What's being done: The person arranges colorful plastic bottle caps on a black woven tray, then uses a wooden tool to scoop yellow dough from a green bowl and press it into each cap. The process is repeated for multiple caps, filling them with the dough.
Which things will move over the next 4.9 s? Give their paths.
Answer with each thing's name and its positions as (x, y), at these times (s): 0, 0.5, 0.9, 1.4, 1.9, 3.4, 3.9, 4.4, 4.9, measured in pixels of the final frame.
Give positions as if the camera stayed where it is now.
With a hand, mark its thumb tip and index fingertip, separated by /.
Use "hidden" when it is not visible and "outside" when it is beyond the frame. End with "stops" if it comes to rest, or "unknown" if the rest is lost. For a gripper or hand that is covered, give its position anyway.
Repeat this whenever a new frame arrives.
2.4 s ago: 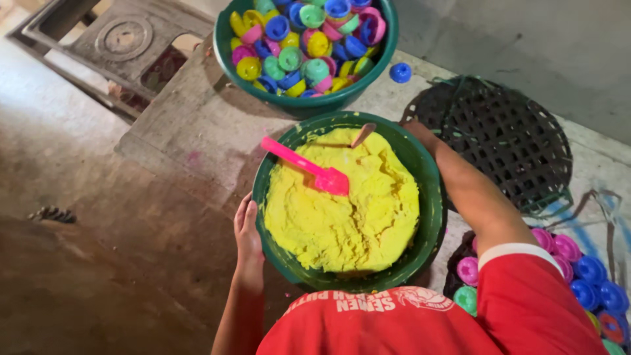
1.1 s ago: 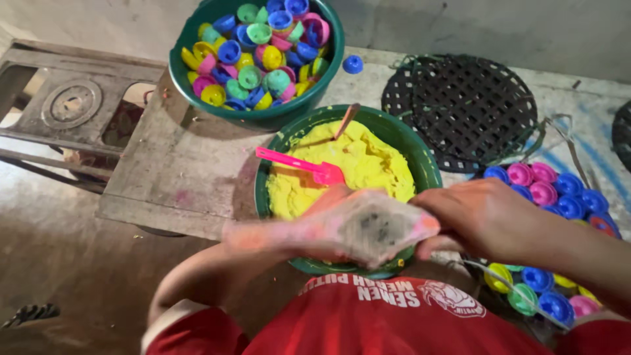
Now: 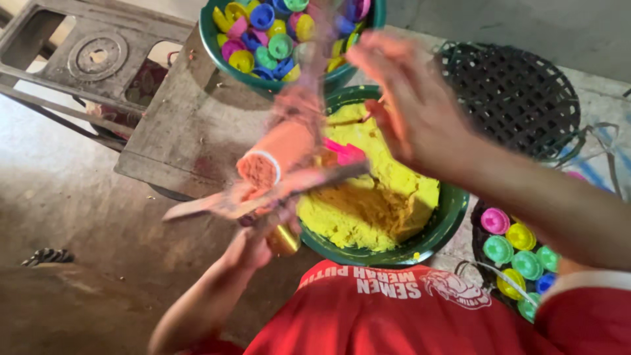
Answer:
wooden dough press: (276, 168) (229, 174) (250, 171) (254, 156) (252, 147) (347, 149) (343, 114) (367, 104) (376, 142)
pink plastic spatula: (335, 148) (413, 143) (457, 132) (470, 136) stops
thin wooden spatula stick: (380, 108) (380, 108) (380, 108) (392, 107) (353, 146) (496, 188) (458, 153) (436, 161) (477, 164)
left hand: (286, 215)/(293, 196) (257, 203)/(249, 189) (276, 192)/(275, 187) (279, 175)/(276, 172) (277, 163)/(274, 158) (362, 170)/(365, 131) (348, 111)/(331, 85) (386, 127)/(378, 96) (375, 170)/(379, 135)
right hand: (379, 100)/(370, 63) (424, 137)/(425, 134) (452, 119)/(471, 111) (380, 135)/(387, 132) (374, 159)/(355, 139) (492, 213)/(466, 178) (459, 177)/(448, 141) (427, 181)/(421, 150) (457, 179)/(444, 167)

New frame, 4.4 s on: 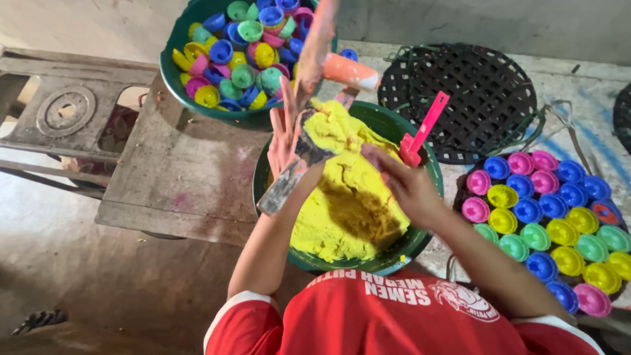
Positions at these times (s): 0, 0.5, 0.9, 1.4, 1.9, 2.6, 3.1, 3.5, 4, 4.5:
wooden dough press: (308, 118) (328, 151) (325, 158) (345, 163) (346, 162) (337, 162) (290, 118) (298, 118) (488, 200) (612, 266)
thin wooden spatula stick: (380, 161) (415, 157) (411, 163) (439, 183) (440, 195) (437, 195) (355, 206) (362, 192) (370, 182) (370, 182)
left hand: (331, 136)/(315, 109) (334, 178)/(329, 145) (343, 188)/(330, 145) (354, 192)/(353, 151) (352, 194)/(353, 155) (348, 177)/(353, 151) (312, 131)/(288, 107) (307, 128)/(287, 101) (449, 245)/(460, 236) (596, 266)/(602, 259)
right hand: (384, 179)/(372, 150) (406, 174)/(395, 164) (368, 175)/(363, 162) (384, 196)/(381, 187) (382, 193)/(376, 174) (395, 198)/(380, 178) (362, 204)/(353, 185) (373, 200)/(364, 185) (603, 168)/(553, 108) outside

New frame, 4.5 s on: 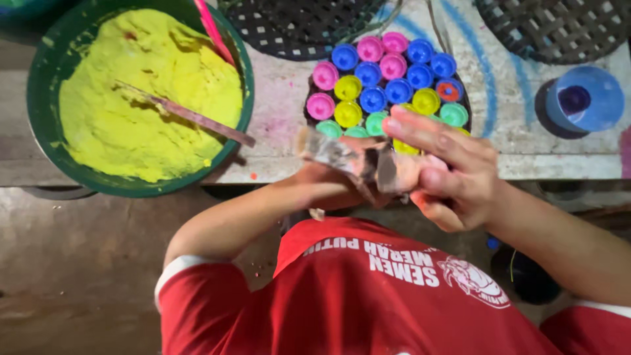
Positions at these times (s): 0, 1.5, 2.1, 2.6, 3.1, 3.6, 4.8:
wooden dough press: (380, 168) (395, 108) (394, 101) (396, 96) (401, 101) (428, 94) (424, 95)
left hand: (383, 167)/(398, 155) (322, 56)/(335, 61) (320, 43)/(336, 50) (326, 39)/(343, 45) (338, 56)/(368, 71) (365, 95)/(364, 74) (353, 39)/(370, 55)
right hand: (410, 184)/(417, 167) (428, 123)/(414, 141) (424, 116)/(421, 142) (430, 110)/(428, 146) (437, 116)/(426, 141) (469, 115)/(437, 135) (451, 101)/(456, 132)

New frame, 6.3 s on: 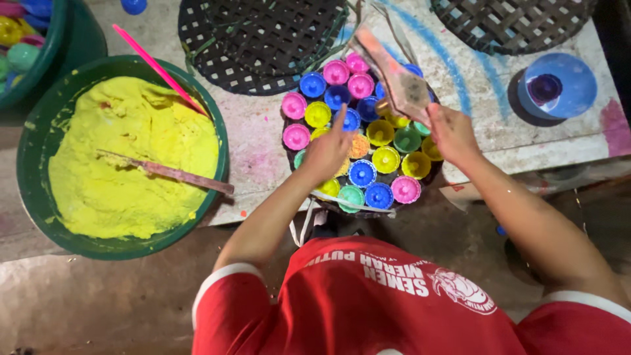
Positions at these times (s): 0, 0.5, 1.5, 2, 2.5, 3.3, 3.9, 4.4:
wooden dough press: (402, 89) (318, 286) outside outside outside outside (43, 232) (28, 230)
thin wooden spatula stick: (166, 172) (166, 172) (166, 172) (125, 160) (140, 194) (99, 175) (82, 161) (115, 186)
left hand: (352, 136)/(343, 103) (340, 308)/(366, 285) (23, 293)/(15, 273) (38, 253)/(19, 246) (35, 246)/(21, 237) (24, 239)/outside (82, 237)/(63, 211) (62, 240)/(17, 214)
right hand: (432, 104)/(430, 131) (387, 294)/(389, 221) (47, 242)/(7, 205) (87, 188)/(79, 177) (117, 222)/(84, 215) (0, 259)/(0, 248) outside outside

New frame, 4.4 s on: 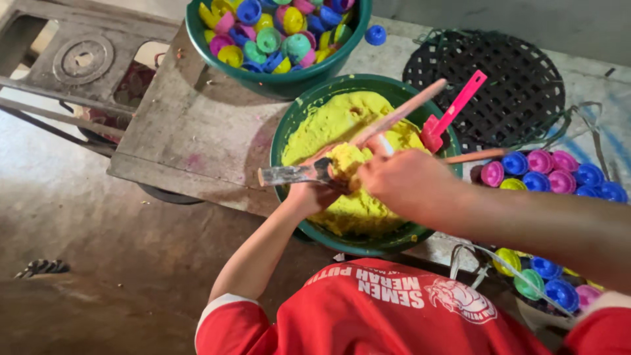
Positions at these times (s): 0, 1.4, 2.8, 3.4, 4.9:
wooden dough press: (343, 158) (343, 151) (307, 129) (308, 117) outside
thin wooden spatula stick: (429, 163) (428, 189) (462, 170) (373, 148) (331, 159)
left hand: (355, 178)/(348, 144) (354, 163)/(345, 120) (326, 146)/(326, 132) (334, 136)/(310, 105) (618, 295)/(625, 264)
right hand: (380, 175)/(377, 165) (377, 183)/(373, 171) (412, 174)/(400, 157) (373, 167)/(364, 152) outside

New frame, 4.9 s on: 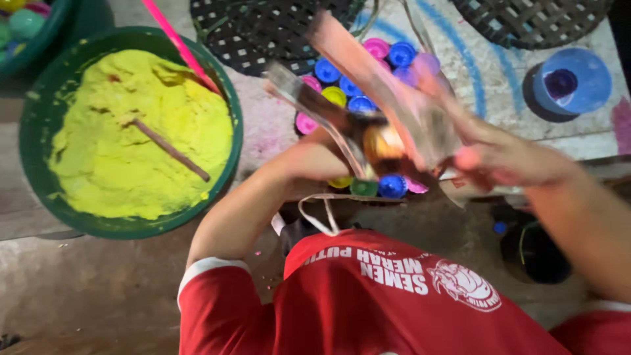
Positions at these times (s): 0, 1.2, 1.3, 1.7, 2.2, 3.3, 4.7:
wooden dough press: (394, 123) (417, 124) (417, 125) (423, 120) (426, 115) (469, 113) (444, 107)
left hand: (391, 179)/(401, 138) (357, 57)/(367, 68) (355, 54)/(365, 67) (363, 50)/(376, 61) (375, 40)/(388, 52) (390, 96)/(412, 99) (397, 42)/(407, 61)
right hand: (451, 167)/(405, 117) (451, 153)/(441, 173) (448, 154)/(437, 174) (454, 151)/(441, 171) (463, 143)/(453, 172) (509, 146)/(470, 162) (474, 122)/(474, 141)

